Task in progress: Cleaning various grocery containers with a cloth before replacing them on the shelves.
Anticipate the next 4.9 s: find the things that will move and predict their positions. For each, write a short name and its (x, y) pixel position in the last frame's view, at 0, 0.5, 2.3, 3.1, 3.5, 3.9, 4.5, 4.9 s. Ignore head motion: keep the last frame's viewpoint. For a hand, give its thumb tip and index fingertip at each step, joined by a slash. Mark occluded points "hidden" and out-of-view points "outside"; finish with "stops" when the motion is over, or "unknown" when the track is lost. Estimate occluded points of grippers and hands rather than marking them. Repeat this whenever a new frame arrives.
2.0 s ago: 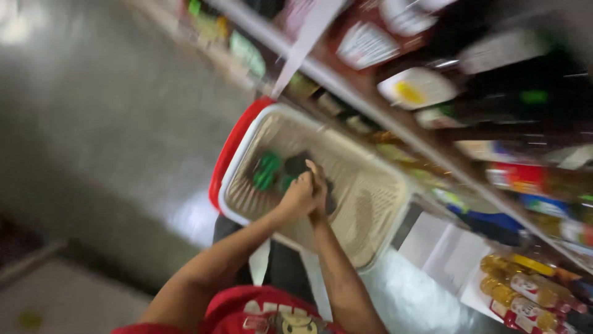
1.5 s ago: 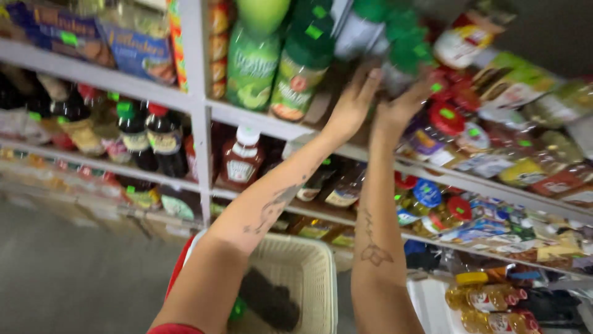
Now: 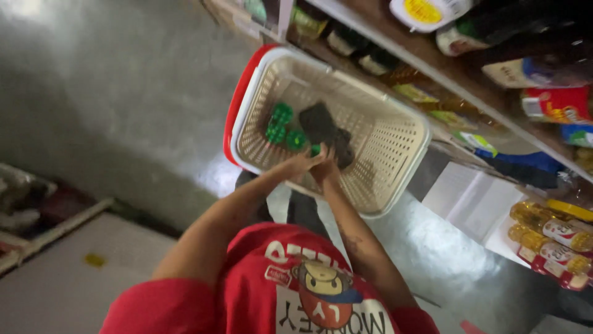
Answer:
small green-lidded shaker bottle: (317, 151) (321, 110) stops
left hand: (305, 169)/(324, 155) (542, 85)/outside (320, 134)/(321, 137) unknown
right hand: (312, 164)/(320, 145) outside (319, 151)/(323, 135) unknown

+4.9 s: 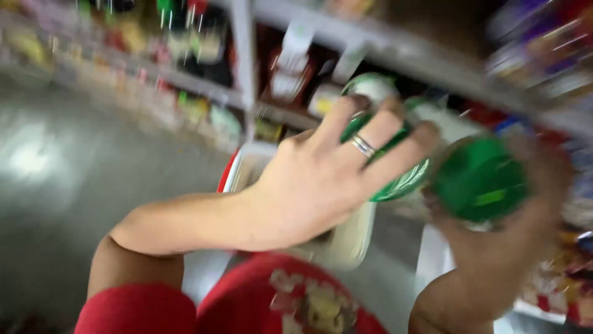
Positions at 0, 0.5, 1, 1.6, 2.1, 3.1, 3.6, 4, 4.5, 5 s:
gray cleaning cloth: (311, 211) (311, 211) (311, 211) (311, 211) (311, 211) (311, 211) (303, 212) (302, 215) (328, 187) (396, 137)
green-lidded parmesan shaker with white label: hidden hidden hidden outside outside (314, 187) (272, 201) (277, 192) (288, 167) (343, 117)
green-lidded parmesan shakers: (385, 144) (258, 212) (247, 193) stops
green-lidded parmesan shaker: (473, 174) (279, 214) stops
left hand: (360, 147)/(426, 122) (263, 218)/(271, 195) (292, 169)/(296, 156) outside outside (305, 214)/(307, 169) (266, 182)/(278, 199) (274, 174)/(281, 188) (281, 150)/(284, 156) (356, 149)/(340, 102)
right hand: (422, 178)/(509, 144) (276, 230)/(286, 205) (300, 170)/(296, 157) outside outside (304, 187)/(323, 168) (308, 216)/(311, 216) (311, 216)/(314, 211) (334, 198)/(340, 182) (405, 138)/(418, 137)

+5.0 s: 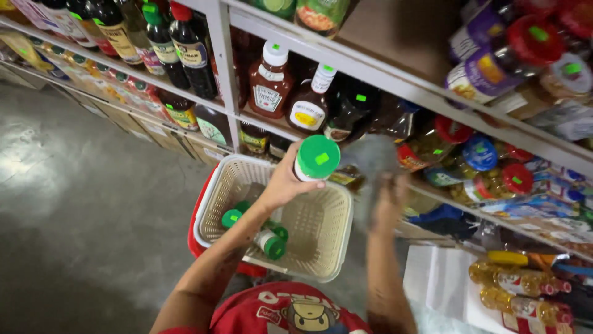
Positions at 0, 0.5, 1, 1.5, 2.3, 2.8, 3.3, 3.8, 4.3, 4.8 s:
gray cleaning cloth: (372, 172) (318, 178) (315, 146) (304, 189) (313, 150) (301, 181) (309, 150) (303, 190) (324, 142) (319, 159)
green-lidded parmesan shaker with white label: (315, 161) (307, 168) (297, 128) (303, 138) (308, 121) (302, 123) (310, 130) (305, 135) (305, 142) (316, 125)
left hand: (328, 188)/(315, 144) (311, 183)/(316, 140) (299, 128)/(301, 115) (298, 119)/(309, 99) (303, 107)/(306, 88) (300, 99)/(302, 84) (298, 113)/(305, 105) (321, 132)/(306, 102) (300, 107)/(316, 126) (326, 126)/(316, 117)
right hand: (377, 176)/(392, 174) (324, 142)/(321, 131) (292, 147)/(323, 115) (334, 130)/(321, 126) (309, 143)/(336, 111) (330, 145)/(347, 143) (328, 129)/(346, 114) (330, 148)/(341, 145) (312, 144)/(340, 117) (305, 145)/(334, 132)

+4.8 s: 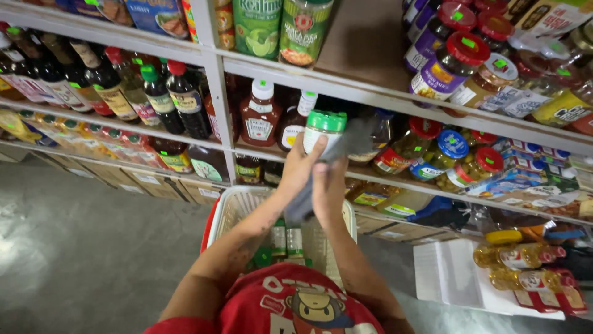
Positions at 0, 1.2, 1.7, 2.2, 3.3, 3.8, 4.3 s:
gray cleaning cloth: (332, 167) (359, 172) (341, 190) (323, 206) (318, 200) (336, 161) (327, 198)
green-lidded parmesan shaker with white label: (322, 139) (329, 143) (336, 152) (322, 139) (321, 137) (322, 154) (325, 142)
left hand: (333, 138)/(320, 132) (331, 167)/(322, 122) (337, 161)/(326, 132) (314, 134)/(321, 111) (309, 131)/(317, 114) (327, 152)/(326, 135) (322, 129)/(322, 114)
right hand: (318, 156)/(338, 143) (373, 166)/(383, 168) (366, 126)/(366, 123) (343, 144)/(334, 147) (340, 140)/(330, 137) (356, 127)/(358, 113) (351, 131)/(347, 125)

